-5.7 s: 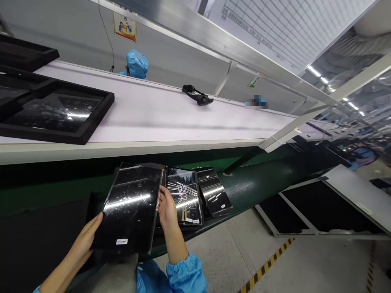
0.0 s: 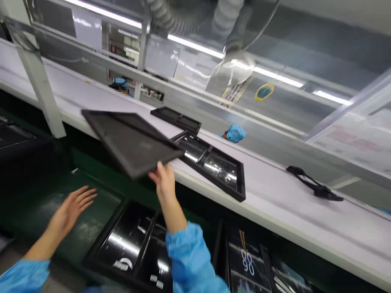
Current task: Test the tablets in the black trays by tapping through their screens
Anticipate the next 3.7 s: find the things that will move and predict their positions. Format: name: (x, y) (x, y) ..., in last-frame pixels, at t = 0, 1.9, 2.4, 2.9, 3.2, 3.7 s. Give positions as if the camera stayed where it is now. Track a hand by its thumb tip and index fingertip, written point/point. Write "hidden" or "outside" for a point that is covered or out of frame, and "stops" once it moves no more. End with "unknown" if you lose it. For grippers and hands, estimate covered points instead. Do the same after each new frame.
shallow black foam tray: (131, 142) hidden hidden (134, 131) stops

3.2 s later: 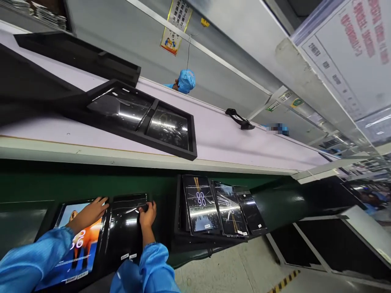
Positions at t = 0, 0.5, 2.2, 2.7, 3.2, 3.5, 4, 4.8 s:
black tray with two tablets: (104, 236) (104, 236) (102, 233) (157, 225) (207, 218) (220, 213) (217, 205) (217, 205)
left hand: (104, 208)/(109, 206) (103, 208)/(107, 207) (33, 259)/(31, 255) unknown
right hand: (142, 209)/(146, 203) (141, 209)/(147, 200) (146, 221)/(149, 218) unknown

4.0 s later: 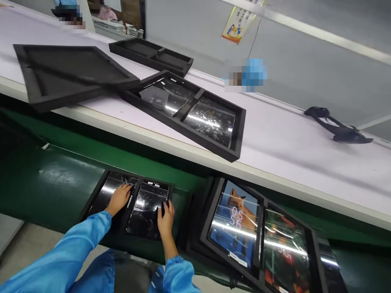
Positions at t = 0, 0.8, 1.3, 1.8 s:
left hand: (129, 191)/(132, 187) (134, 182)/(134, 180) stops
right hand: (161, 209)/(162, 203) (162, 198)/(168, 192) (161, 197)/(167, 192) (130, 226)/(143, 208)

